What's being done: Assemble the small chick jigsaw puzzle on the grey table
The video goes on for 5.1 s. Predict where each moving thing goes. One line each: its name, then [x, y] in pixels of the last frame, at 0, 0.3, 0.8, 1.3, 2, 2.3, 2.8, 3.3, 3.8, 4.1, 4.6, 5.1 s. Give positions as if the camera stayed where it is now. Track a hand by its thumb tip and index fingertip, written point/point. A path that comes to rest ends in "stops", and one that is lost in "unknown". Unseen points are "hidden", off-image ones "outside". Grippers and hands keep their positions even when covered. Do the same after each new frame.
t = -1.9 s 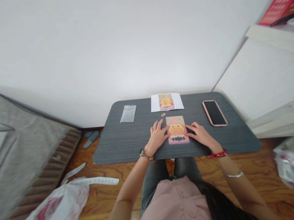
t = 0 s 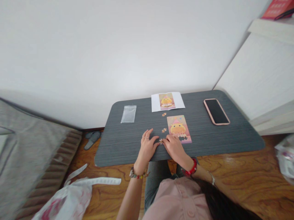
small jigsaw piece: [164, 114] [164, 114] [164, 116] [161, 123] [159, 123] [159, 123] [160, 123] [176, 138] stops
small jigsaw piece: [161, 141] [161, 141] [160, 140] [159, 131] stops
left hand: [157, 143]/[158, 138] [159, 123]/[160, 120] [162, 117]/[162, 116] [159, 124]/[159, 123] [158, 135]/[158, 133] [156, 128]/[156, 126] [157, 124]/[157, 125] [174, 140]/[176, 141] [173, 140]/[175, 141] [173, 139]/[174, 140] stops
right hand: [163, 142]/[163, 144] [163, 142]/[163, 143] [162, 141]/[163, 142] [160, 132]/[162, 133] [183, 140]/[181, 142] [187, 142]/[186, 143] [189, 142]/[188, 143] [183, 142]/[180, 140] [182, 141]/[179, 141] [181, 139]/[179, 140] stops

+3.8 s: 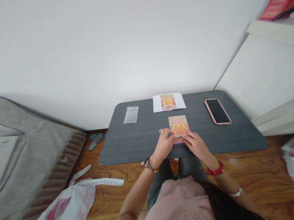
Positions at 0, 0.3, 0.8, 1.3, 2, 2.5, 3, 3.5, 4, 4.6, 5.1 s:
small jigsaw piece: [178, 137] [178, 137] [178, 137] [178, 136] [177, 137] [177, 137] [184, 135] [185, 135] [184, 135] [179, 136] [165, 136]
left hand: [175, 139]/[177, 140] [175, 139]/[176, 140] [173, 138]/[175, 139] [173, 138]/[175, 138] [173, 138]/[176, 137] [173, 138]/[176, 137] [180, 139]/[185, 137] [182, 140]/[187, 137] [178, 141]/[182, 136] [175, 138]/[176, 138] [160, 136]/[161, 137]
right hand: [183, 140]/[181, 141] [182, 139]/[181, 140] [182, 139]/[180, 139] [182, 139]/[180, 140] [182, 138]/[181, 138] [190, 137]/[187, 137] [190, 137]/[188, 138] [189, 137]/[189, 139] [189, 137]/[188, 138] [183, 138]/[180, 138] [166, 135]/[165, 136]

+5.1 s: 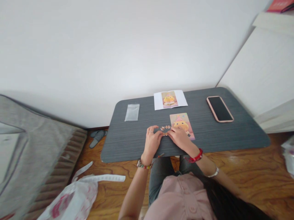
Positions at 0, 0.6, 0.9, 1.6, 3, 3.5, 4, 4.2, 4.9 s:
small jigsaw piece: [166, 134] [179, 133] [187, 133] [187, 134] [187, 135] [187, 135] hidden hidden hidden
small jigsaw piece: [168, 127] [168, 127] [168, 127] [168, 127] [168, 127] [168, 127] [166, 127] [166, 129] [167, 139]
left hand: [161, 134]/[163, 134] [175, 135]/[176, 135] [184, 133]/[185, 135] [184, 135]/[186, 135] [158, 134]/[160, 131] [156, 132]/[158, 130] [163, 129]/[165, 128] [164, 130]/[165, 131] [162, 139]/[163, 139]
right hand: [168, 133]/[167, 133] [181, 133]/[181, 134] [190, 134]/[189, 134] [191, 136]/[190, 137] [189, 148]/[183, 146] [165, 138]/[163, 138] [168, 130]/[168, 131] [168, 131]/[168, 132] [169, 139]/[169, 140]

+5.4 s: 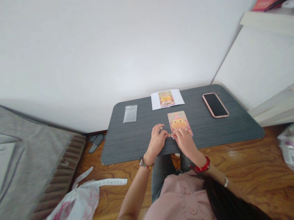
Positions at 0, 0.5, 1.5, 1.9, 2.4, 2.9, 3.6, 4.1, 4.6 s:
small jigsaw piece: [170, 135] [182, 130] [182, 130] [183, 130] [182, 131] [179, 132] stops
left hand: [166, 135]/[168, 135] [180, 134]/[181, 135] [178, 129]/[179, 131] [180, 130]/[181, 130] [179, 134]/[179, 133] [175, 134]/[176, 135] [174, 133]/[177, 134] [174, 135]/[177, 134] [175, 137]/[178, 134]
right hand: [174, 135]/[174, 136] [187, 132]/[186, 133] [186, 133]/[185, 131] [185, 130]/[184, 133] [186, 132]/[185, 133] [185, 134]/[183, 133] [183, 133]/[181, 133] [182, 133]/[181, 134] [181, 136]/[179, 136]

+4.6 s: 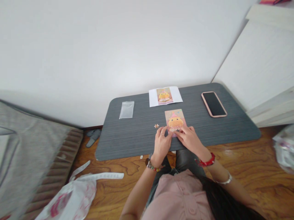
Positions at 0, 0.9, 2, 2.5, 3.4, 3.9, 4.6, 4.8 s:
small jigsaw piece: [157, 126] [157, 126] [171, 131] [174, 130] [178, 130] stops
left hand: [170, 135]/[174, 133] [158, 130]/[159, 127] [167, 132]/[167, 133] [174, 132]/[174, 128] [176, 132]/[177, 130] [175, 132]/[176, 131] [175, 135]/[179, 132] [175, 135]/[178, 132]
right hand: [177, 135]/[175, 135] [193, 136]/[190, 135] [175, 133]/[172, 132] [180, 133]/[178, 131] [181, 132]/[179, 131] [180, 133]/[179, 132] [181, 134]/[178, 134] [182, 135]/[180, 135]

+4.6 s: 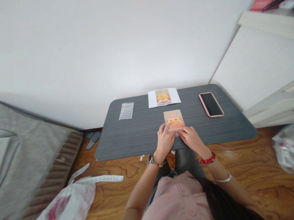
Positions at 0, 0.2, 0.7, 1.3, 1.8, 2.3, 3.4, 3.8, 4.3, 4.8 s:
chick jigsaw puzzle: [175, 123] [175, 123] [175, 123] [171, 121] [166, 120] stops
left hand: [174, 135]/[177, 132] [174, 135]/[177, 132] [174, 136]/[177, 132] [164, 123]/[162, 114] [158, 115]/[156, 106] [158, 111]/[156, 105] [158, 114]/[156, 110] [158, 114]/[156, 111] [157, 114]/[155, 111] [155, 113]/[155, 111]
right hand: [180, 134]/[177, 134] [181, 135]/[178, 135] [182, 135]/[177, 132] [180, 126]/[177, 114] [175, 117]/[172, 106] [173, 113]/[170, 103] [173, 113]/[174, 106] [173, 113]/[174, 107] [173, 113]/[174, 107] [174, 110]/[174, 108]

